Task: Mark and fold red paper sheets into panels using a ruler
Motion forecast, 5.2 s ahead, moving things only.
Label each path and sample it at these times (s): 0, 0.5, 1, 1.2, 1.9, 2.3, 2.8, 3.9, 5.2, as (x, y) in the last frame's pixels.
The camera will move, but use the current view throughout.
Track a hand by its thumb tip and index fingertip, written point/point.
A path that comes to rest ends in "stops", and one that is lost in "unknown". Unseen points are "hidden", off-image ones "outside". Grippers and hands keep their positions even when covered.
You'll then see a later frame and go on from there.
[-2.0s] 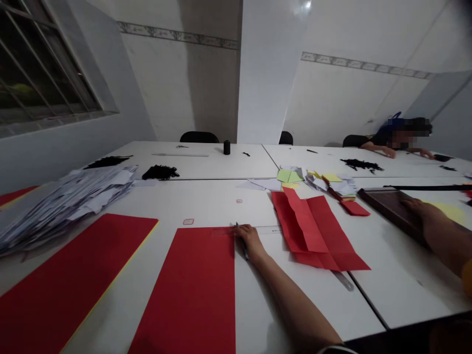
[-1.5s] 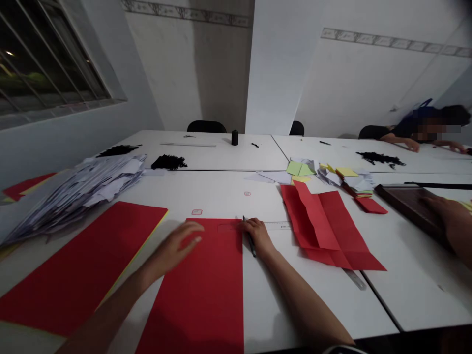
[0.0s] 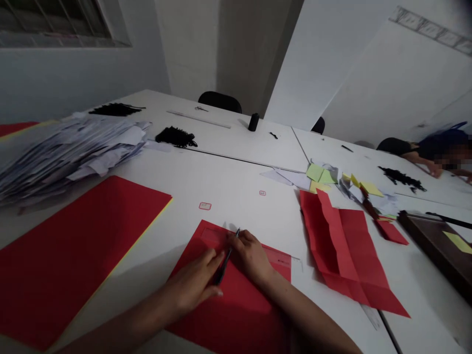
clear plastic ruler: (252, 251) (251, 246) (248, 246) (247, 245) (247, 245) (247, 245) (247, 245) (247, 244) (245, 240)
black pen: (227, 258) (244, 269) (240, 270) (242, 269) (243, 270) (243, 270) (242, 269) (242, 269) (248, 214)
left hand: (221, 286)/(228, 255) (217, 258)/(224, 248) (217, 261)/(223, 236) (217, 260)/(222, 235) (216, 261)/(221, 233) (217, 261)/(223, 235) (217, 262)/(223, 235) (217, 261)/(224, 234) (218, 258)/(224, 236)
right hand: (232, 249)/(227, 243) (237, 254)/(235, 255) (232, 257)/(227, 254) (232, 257)/(227, 251) (229, 262)/(227, 251) (230, 262)/(227, 252) (230, 262)/(228, 251) (230, 262)/(227, 251) (230, 216)/(233, 218)

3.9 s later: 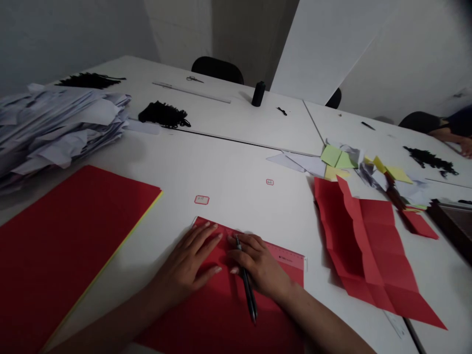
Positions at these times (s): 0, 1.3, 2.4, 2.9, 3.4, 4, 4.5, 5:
clear plastic ruler: (251, 246) (249, 244) (249, 244) (249, 244) (249, 244) (249, 244) (260, 253) (278, 255)
black pen: (246, 279) (252, 211) (254, 218) (252, 217) (252, 218) (262, 210) (260, 278) (275, 274)
right hand: (231, 271)/(228, 256) (230, 216)/(233, 217) (231, 221)/(240, 225) (231, 222)/(240, 225) (230, 221)/(239, 225) (241, 208)/(243, 212) (246, 266)/(236, 258) (262, 260)/(250, 253)

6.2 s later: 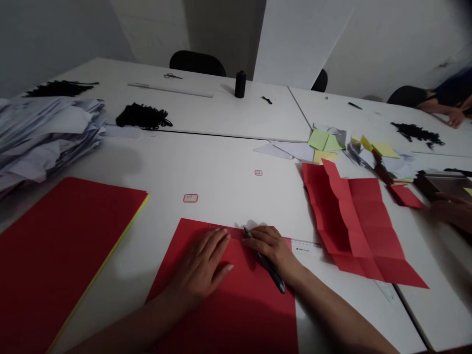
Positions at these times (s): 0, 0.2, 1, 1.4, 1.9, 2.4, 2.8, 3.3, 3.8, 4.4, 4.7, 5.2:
black pen: (265, 260) (265, 260) (266, 259) (283, 245) (262, 212) (269, 214) (268, 214) (270, 215) (267, 216) (267, 217) (266, 217) (275, 210)
right hand: (253, 250)/(240, 242) (253, 251)/(240, 242) (253, 250)/(242, 242) (264, 233)/(257, 225) (241, 222)/(245, 222) (246, 219)/(256, 224) (246, 218)/(256, 223) (247, 218)/(255, 222) (246, 221)/(255, 226) (245, 222)/(255, 227) (245, 222)/(255, 227) (252, 211)/(258, 217)

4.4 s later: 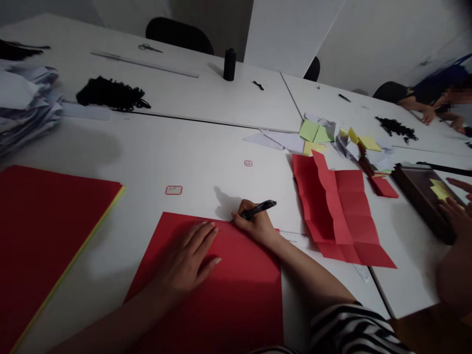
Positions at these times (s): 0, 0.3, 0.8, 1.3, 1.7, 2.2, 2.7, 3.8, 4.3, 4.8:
flat red paper sheet: (208, 277) (208, 277) (208, 277) (195, 278) (191, 277) (190, 273) stops
clear plastic ruler: (254, 234) (254, 234) (254, 234) (234, 224) (231, 224) (253, 232) (263, 230) stops
black pen: (255, 210) (255, 211) (264, 204) (245, 230) (240, 237) (266, 248) (275, 242) stops
left hand: (217, 257)/(220, 229) (217, 257)/(220, 230) (217, 257)/(219, 230) (200, 251)/(216, 233) (198, 264)/(229, 252) (203, 258)/(224, 250) (205, 258)/(221, 242) (230, 256)/(230, 231) stops
right hand: (233, 216)/(243, 221) (233, 216)/(243, 221) (240, 205)/(246, 210) (226, 226)/(220, 219) (224, 233)/(214, 227) (251, 239)/(241, 231) (259, 235)/(248, 228) stops

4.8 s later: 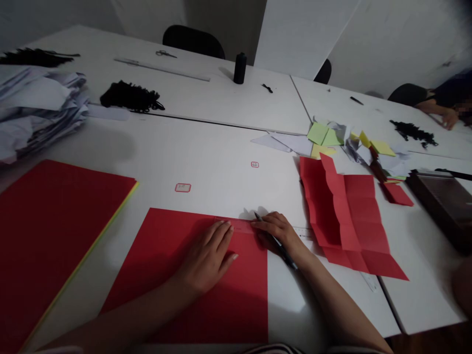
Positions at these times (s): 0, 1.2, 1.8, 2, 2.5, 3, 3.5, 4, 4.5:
black pen: (277, 242) (275, 206) (281, 201) (280, 201) (280, 202) (275, 205) (274, 207) (274, 207) (279, 201)
right hand: (262, 234)/(252, 225) (252, 210)/(250, 210) (260, 200)/(260, 205) (260, 201)/(260, 204) (259, 203)/(259, 206) (253, 211)/(256, 211) (252, 212)/(258, 215) (252, 213)/(258, 215) (260, 201)/(262, 204)

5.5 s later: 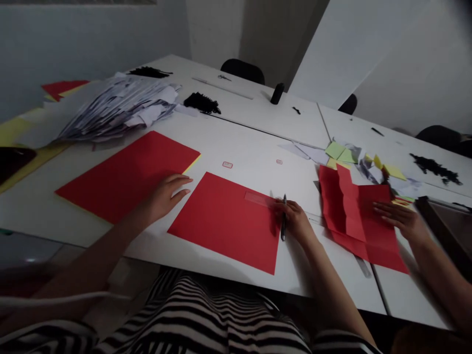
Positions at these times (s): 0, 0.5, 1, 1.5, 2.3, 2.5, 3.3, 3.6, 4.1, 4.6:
flat red paper sheet: (231, 218) (231, 213) (225, 212) (216, 209) (224, 193) stops
clear plastic ruler: (284, 207) (302, 211) (296, 202) (277, 202) (279, 195) stops
black pen: (284, 217) (281, 212) (287, 203) (270, 212) (279, 208) stops
left hand: (189, 186)/(192, 181) (230, 220)/(225, 199) (247, 213)/(254, 202) (249, 205)/(245, 208) (250, 209)/(258, 194) (251, 208)/(258, 194) (252, 208)/(261, 190) (251, 208)/(261, 190) stops
right hand: (280, 212)/(273, 204) (287, 209)/(278, 198) (289, 199)/(283, 191) (272, 205)/(264, 200) (275, 201)/(270, 196) stops

